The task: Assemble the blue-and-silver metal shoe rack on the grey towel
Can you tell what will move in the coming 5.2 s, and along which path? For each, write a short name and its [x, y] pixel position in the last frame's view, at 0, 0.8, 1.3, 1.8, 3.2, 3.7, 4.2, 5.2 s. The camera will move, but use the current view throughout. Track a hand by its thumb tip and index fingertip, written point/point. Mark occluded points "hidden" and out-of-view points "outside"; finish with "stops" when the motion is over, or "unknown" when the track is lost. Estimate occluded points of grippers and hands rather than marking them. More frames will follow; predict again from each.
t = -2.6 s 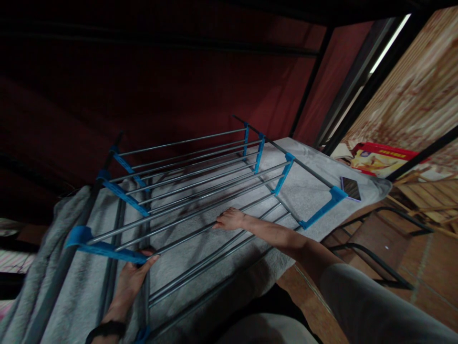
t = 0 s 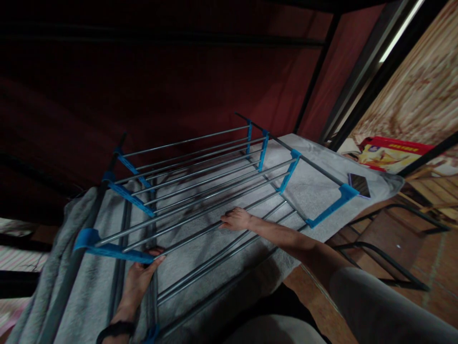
blue-and-silver metal shoe rack: [209, 200] [224, 197] [223, 197] [213, 201] [214, 198] [216, 196] [217, 194] [218, 193]
right hand: [225, 227]/[226, 225] [223, 228]/[226, 226] [223, 228]/[226, 226] [219, 228]/[224, 223] [294, 247]/[288, 244] [313, 225]/[312, 226] [313, 226]/[315, 230] [316, 230]/[315, 232]

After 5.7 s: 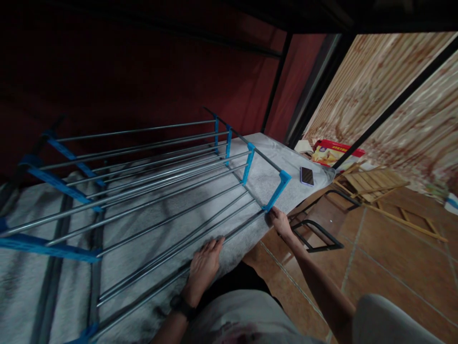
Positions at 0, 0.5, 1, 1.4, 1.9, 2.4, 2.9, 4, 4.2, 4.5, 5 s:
blue-and-silver metal shoe rack: [180, 185] [185, 191] [185, 191] [186, 190] [182, 191] [177, 189] [179, 187] [173, 191] [176, 190] [174, 194] [174, 194]
silver metal rod: [190, 244] [190, 244] [190, 244] [190, 244] [190, 244] [190, 244] [190, 244] [190, 244] [188, 246] [190, 239] [190, 227]
left hand: [215, 251]/[222, 239] [219, 255]/[221, 247] [219, 255]/[222, 252] [221, 255]/[222, 253] [219, 255]/[221, 250] [210, 255]/[219, 244] [213, 252]/[219, 246] [174, 283]/[182, 267] [166, 305]/[178, 281] [166, 311]/[177, 281] [167, 311]/[178, 280]
right hand: [271, 215]/[267, 215] [271, 218]/[269, 214] [273, 218]/[272, 214] [274, 217]/[273, 213] [272, 218]/[271, 213] [269, 216]/[265, 212] [269, 218]/[265, 212] [253, 220]/[243, 213] [231, 223]/[219, 219] [218, 225]/[209, 223] [221, 218]/[209, 217]

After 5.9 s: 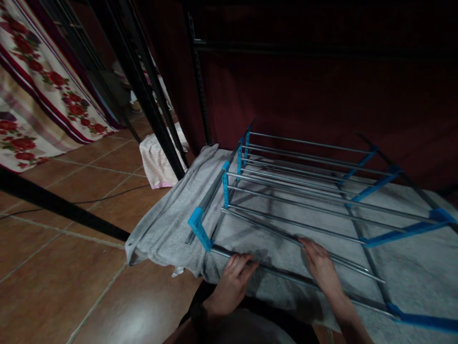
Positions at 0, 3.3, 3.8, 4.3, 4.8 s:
silver metal rod: [299, 241] [287, 238] [288, 238] [300, 246] [306, 252]
silver metal rod: [291, 238] [285, 233] [285, 233] [294, 237] [295, 248]
right hand: [306, 253]/[298, 241] [297, 251]/[291, 246] [298, 251]/[292, 246] [304, 253]/[296, 247] [307, 259]/[300, 251]

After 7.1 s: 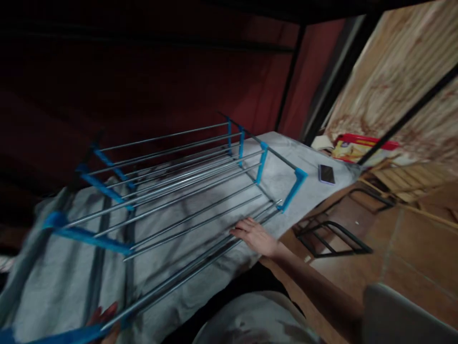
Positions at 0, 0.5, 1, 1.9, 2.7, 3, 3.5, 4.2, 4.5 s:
silver metal rod: [211, 250] [216, 250] [218, 242] [232, 253] [240, 261] [240, 261] [240, 259] [237, 250] [234, 249]
right hand: [240, 235]/[229, 234] [239, 236]/[230, 233] [241, 231]/[229, 230] [248, 249]/[232, 247] [258, 260]/[243, 256] [258, 260]/[244, 255] [259, 261]/[243, 255] [249, 251]/[238, 245] [246, 250]/[238, 245]

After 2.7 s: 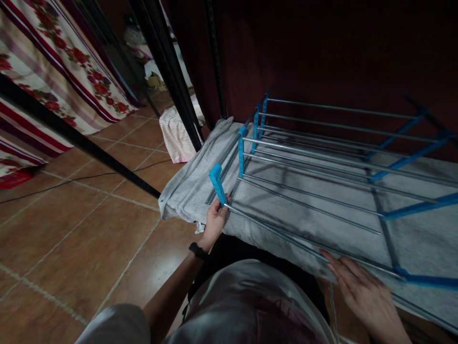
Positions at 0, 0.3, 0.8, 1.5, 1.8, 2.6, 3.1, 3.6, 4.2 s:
silver metal rod: [315, 252] [315, 253] [315, 251] [315, 242] [310, 238] [309, 236] [301, 230] [317, 231] [306, 228]
left hand: [229, 205]/[230, 199] [229, 205]/[229, 199] [228, 205]/[229, 200] [228, 205]/[229, 200] [227, 204]/[227, 199] [228, 202]/[225, 198] [229, 226]/[226, 218] [376, 259]/[394, 260] [424, 282]/[426, 276]
right hand: [338, 273]/[322, 252] [337, 273]/[323, 253] [336, 273]/[322, 252] [330, 255]/[318, 239] [324, 251]/[315, 240] [317, 241]/[306, 235] [316, 238]/[308, 236] unknown

